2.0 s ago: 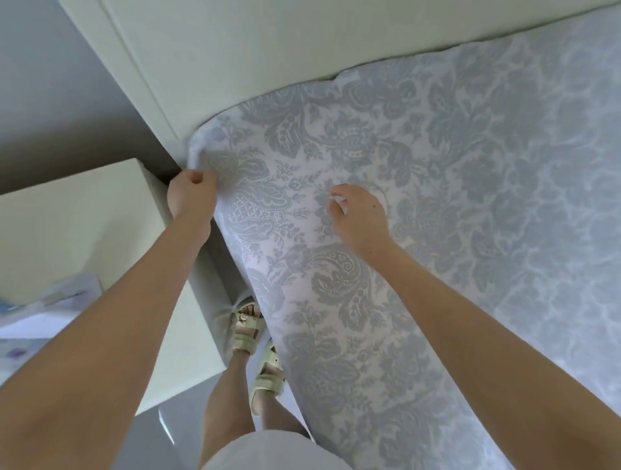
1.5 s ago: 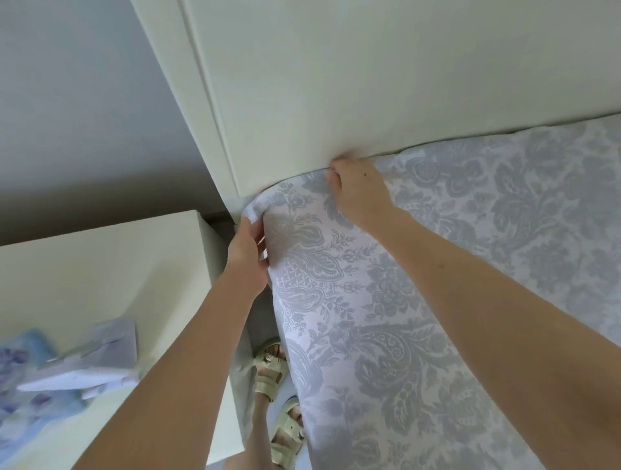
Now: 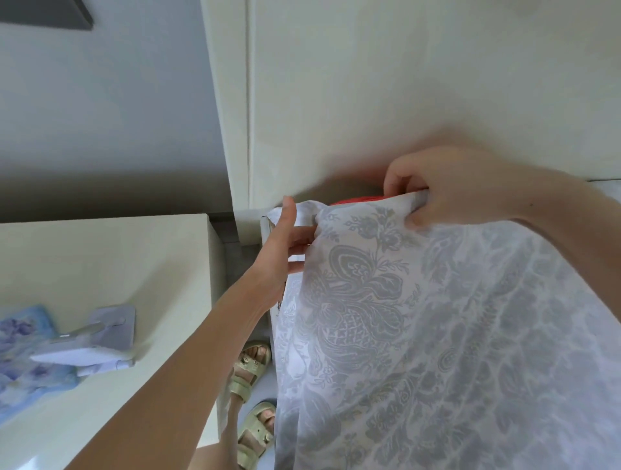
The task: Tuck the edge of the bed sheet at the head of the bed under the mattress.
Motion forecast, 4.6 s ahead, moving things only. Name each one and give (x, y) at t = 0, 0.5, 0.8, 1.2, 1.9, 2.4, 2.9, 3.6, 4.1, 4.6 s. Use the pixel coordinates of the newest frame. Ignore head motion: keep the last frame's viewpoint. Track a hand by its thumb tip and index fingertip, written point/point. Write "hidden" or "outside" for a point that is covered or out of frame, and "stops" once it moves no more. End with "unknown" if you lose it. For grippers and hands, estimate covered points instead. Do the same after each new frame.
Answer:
grey floral bed sheet: (446, 339) (451, 331) (439, 312) (481, 286) (445, 300) (434, 296) (431, 286) (439, 300) (423, 296) (397, 302)
left hand: (287, 199)/(330, 231) (289, 199)/(327, 231) (296, 200)/(331, 227) (312, 183)/(344, 206) (335, 186)/(340, 211) (339, 196)/(338, 219) (303, 171)/(324, 192) (310, 175)/(347, 202) (347, 182)/(390, 216) (287, 194)/(321, 206)
right hand: (407, 224)/(395, 204) (365, 188)/(404, 192) (368, 137)/(381, 141) (331, 171)/(334, 161) (344, 206)/(336, 196) (340, 221)/(320, 194) (332, 218)/(338, 221) (338, 202)/(350, 162) (405, 203)/(393, 198) (318, 195)/(329, 203)

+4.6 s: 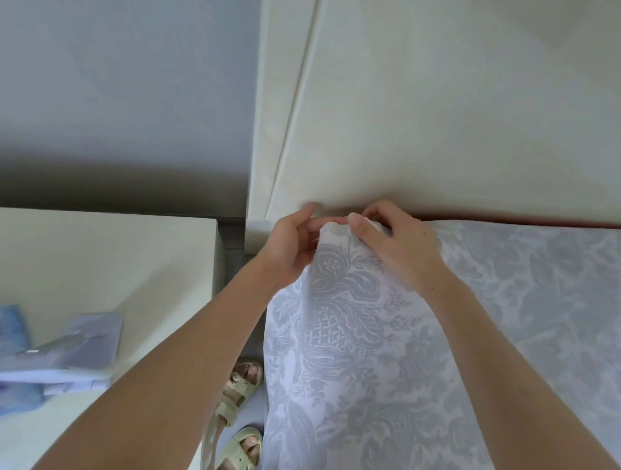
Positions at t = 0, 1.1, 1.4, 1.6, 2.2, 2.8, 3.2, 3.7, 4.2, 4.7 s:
grey floral bed sheet: (432, 349) (438, 365) (443, 367) (432, 349) (398, 327) (387, 335) (397, 348) (408, 367) (370, 401) (369, 424)
left hand: (311, 207)/(347, 225) (269, 232)/(293, 261) (323, 238)/(357, 283) (329, 210)/(350, 244) (315, 232)/(321, 240) (308, 229)/(304, 239) (297, 221)/(291, 222) (265, 332)/(279, 349) (284, 338)/(312, 356) (249, 424)/(276, 425)
right hand: (350, 213)/(359, 222) (368, 244)/(347, 238) (381, 256)/(366, 254) (348, 236)/(336, 233) (310, 223)/(311, 219) (348, 232)/(350, 217) (320, 232)/(324, 227) (328, 334)/(317, 329) (259, 347)/(281, 338) (249, 349)/(289, 340)

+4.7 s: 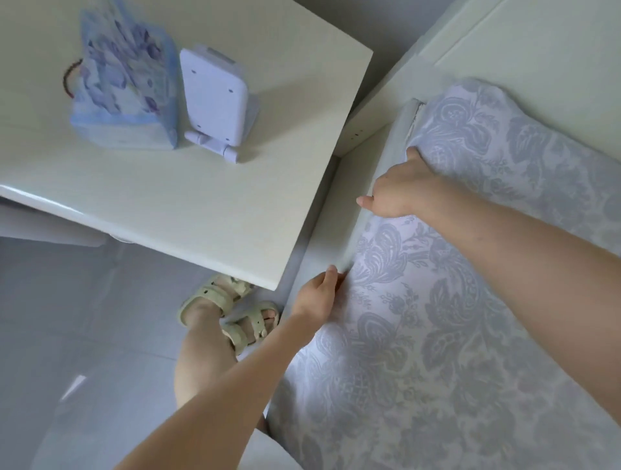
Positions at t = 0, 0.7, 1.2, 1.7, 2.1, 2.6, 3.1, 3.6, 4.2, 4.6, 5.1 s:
grey floral bed sheet: (456, 300) (444, 311) (430, 346) (434, 344) (431, 350) (446, 319) (428, 356) (415, 427) (399, 428) outside (386, 469)
left hand: (329, 264)/(346, 279) (324, 288)/(331, 314) (297, 329)/(316, 343) (329, 334)/(355, 346) (304, 308)/(325, 329) (328, 298)/(354, 325) (302, 345)/(310, 377) (318, 370)/(340, 379) (281, 414)/(297, 433) (283, 413)/(311, 417) (261, 458)/(284, 459)
right hand: (357, 197)/(393, 207) (337, 246)/(364, 245) (315, 295)/(344, 293) (318, 293)/(358, 301) (311, 286)/(349, 296) (348, 216)/(381, 218) (324, 247)/(355, 235) (297, 367)/(326, 362) (288, 347)/(308, 346) (272, 413)/(302, 401) (251, 465)/(284, 448)

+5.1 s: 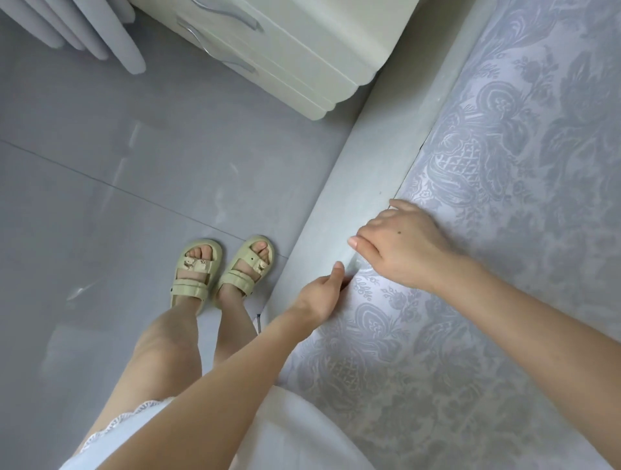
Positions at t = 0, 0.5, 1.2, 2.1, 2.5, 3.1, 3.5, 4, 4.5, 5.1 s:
grey floral bed sheet: (490, 247) (470, 255) (445, 311) (431, 388) (431, 383) (424, 395) (421, 418) (384, 456) outside outside
left hand: (337, 261)/(352, 275) (321, 266)/(348, 283) (303, 324)/(319, 328) (321, 315)/(353, 340) (314, 318)/(341, 350) (292, 358)/(311, 376) (277, 358)/(299, 373) (243, 427)/(259, 433) (276, 429)/(298, 452) (268, 423)/(288, 430)
right hand: (352, 233)/(368, 246) (331, 258)/(361, 261) (302, 307)/(329, 302) (303, 291)/(339, 303) (296, 286)/(335, 311) (303, 276)/(335, 297) (262, 379)/(286, 385) (243, 393)/(278, 397) (248, 413)/(290, 395) (281, 377)/(315, 372)

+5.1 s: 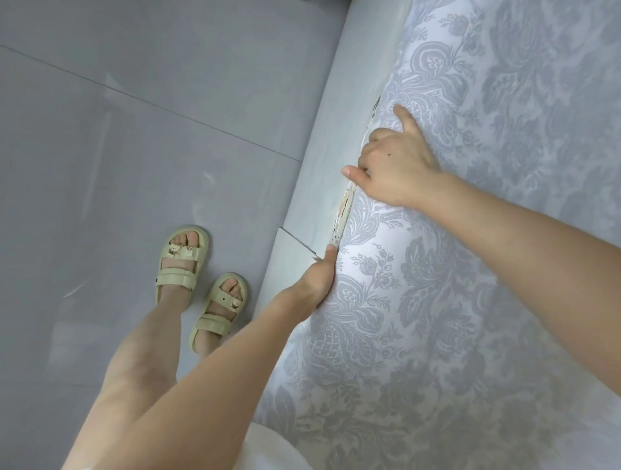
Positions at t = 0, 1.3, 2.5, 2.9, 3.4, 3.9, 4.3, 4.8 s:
grey floral bed sheet: (466, 262) (424, 318) (394, 389) (374, 420) outside outside outside outside
left hand: (332, 242)/(351, 261) (278, 358)/(309, 370) (215, 383)/(243, 394) (230, 440)/(258, 440) (235, 467)/(264, 464) (213, 460)/(240, 455) outside outside
right hand: (343, 165)/(374, 176) (266, 329)/(303, 310) (264, 318)/(300, 324) (246, 430)/(273, 425) (230, 414)/(279, 413) (233, 416)/(281, 413) (217, 461)/(265, 459) (222, 469)/(262, 438)

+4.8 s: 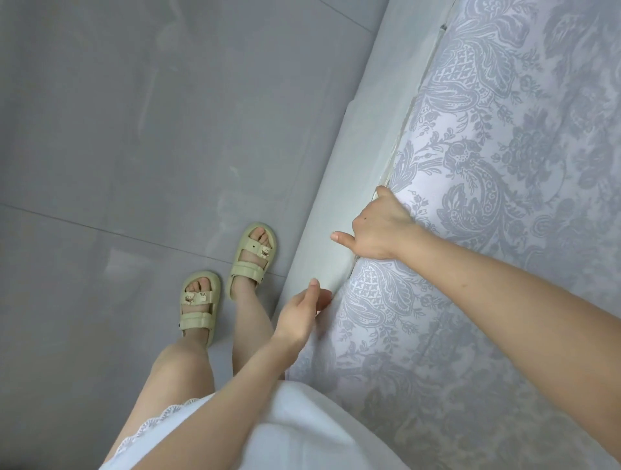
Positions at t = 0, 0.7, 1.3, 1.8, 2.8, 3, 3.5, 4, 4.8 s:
grey floral bed sheet: (485, 237) (443, 299) (454, 338) (436, 346) (397, 430) (395, 440) (394, 460) (392, 469) outside
left hand: (313, 279)/(337, 298) (306, 320)/(334, 340) (315, 358)/(345, 373) (293, 401)/(316, 421) outside outside (277, 467)/outside (252, 469)/outside outside
right hand: (330, 232)/(360, 231) (302, 291)/(340, 312) (297, 353)/(327, 350) (279, 357)/(312, 356) (250, 457)/(277, 438) (249, 466)/(279, 446) outside outside/(261, 457) outside

